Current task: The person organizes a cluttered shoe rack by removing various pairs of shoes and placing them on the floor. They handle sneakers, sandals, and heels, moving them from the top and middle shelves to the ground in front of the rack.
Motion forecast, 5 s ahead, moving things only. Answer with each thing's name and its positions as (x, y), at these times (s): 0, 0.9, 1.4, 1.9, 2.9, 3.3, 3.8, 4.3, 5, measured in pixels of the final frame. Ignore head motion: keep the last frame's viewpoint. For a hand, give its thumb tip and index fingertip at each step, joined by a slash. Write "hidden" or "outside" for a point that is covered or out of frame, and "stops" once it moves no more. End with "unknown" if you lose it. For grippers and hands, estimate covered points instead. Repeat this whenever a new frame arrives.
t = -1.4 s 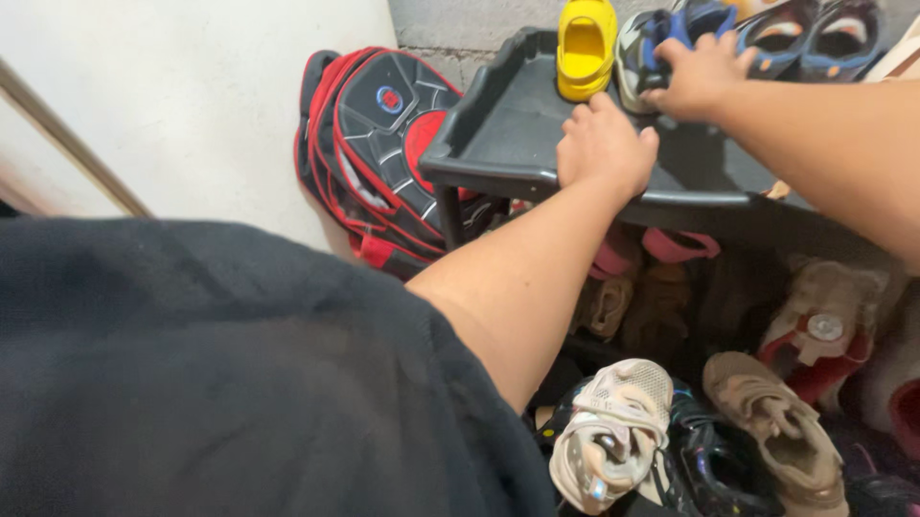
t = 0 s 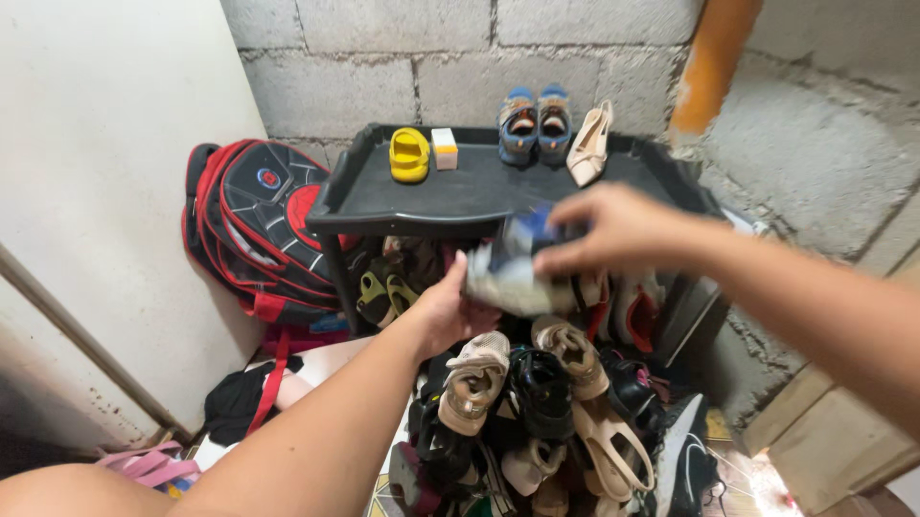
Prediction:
pair of black, white and blue sneakers: (520, 266) (517, 354) (525, 388) stops
pair of blue-grey sneakers with orange laces: (535, 126) (535, 126) (535, 126) (535, 126) (547, 106) (518, 150) (541, 219) (533, 325) (445, 372)
left hand: (463, 253)/(500, 286) (491, 359)/(473, 367) (510, 314)/(495, 330) (492, 179)/(483, 170) (499, 175)/(473, 160) (493, 163)/(475, 150) (467, 243)/(459, 231) (488, 292)/(470, 315) (422, 344)/(414, 367)
right hand: (541, 270)/(549, 254) (512, 397)/(508, 362) (547, 338)/(539, 322) (582, 194)/(579, 189) (524, 161)/(531, 130) (524, 163)/(531, 145) (566, 254)/(568, 228) (528, 357)/(533, 329) (468, 390)/(446, 354)

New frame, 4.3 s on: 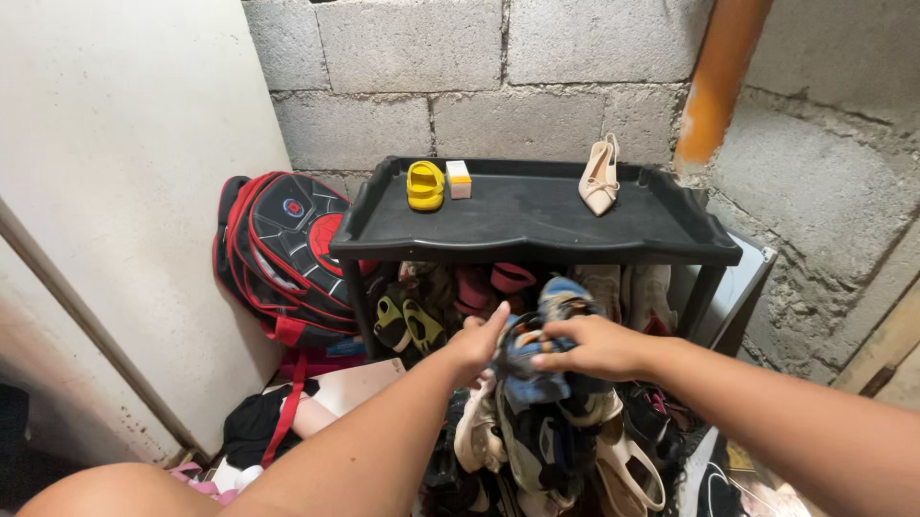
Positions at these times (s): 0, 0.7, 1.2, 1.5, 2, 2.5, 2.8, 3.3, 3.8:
pair of blue-grey sneakers with orange laces: (546, 342) (461, 389) (461, 369) (474, 366) stops
beige pointed slingback heels: (599, 178) (599, 178) (599, 178) (599, 178) (602, 170) (608, 176) (616, 171) (583, 159) (621, 241)
left hand: (503, 309)/(485, 333) (439, 362)/(431, 384) (477, 383)/(472, 350) (549, 256)/(537, 261) (499, 208)/(479, 197) (500, 209)/(486, 208) (501, 209)/(487, 209) (501, 210)/(488, 210) (543, 223)/(534, 229)
right hand: (542, 369)/(546, 344) (484, 404)/(463, 368) (545, 343)/(542, 331) (621, 241)/(618, 231) (618, 190)/(621, 169) (617, 189)/(629, 174) (607, 181)/(617, 167) (595, 169)/(603, 160) (592, 276)/(605, 274)

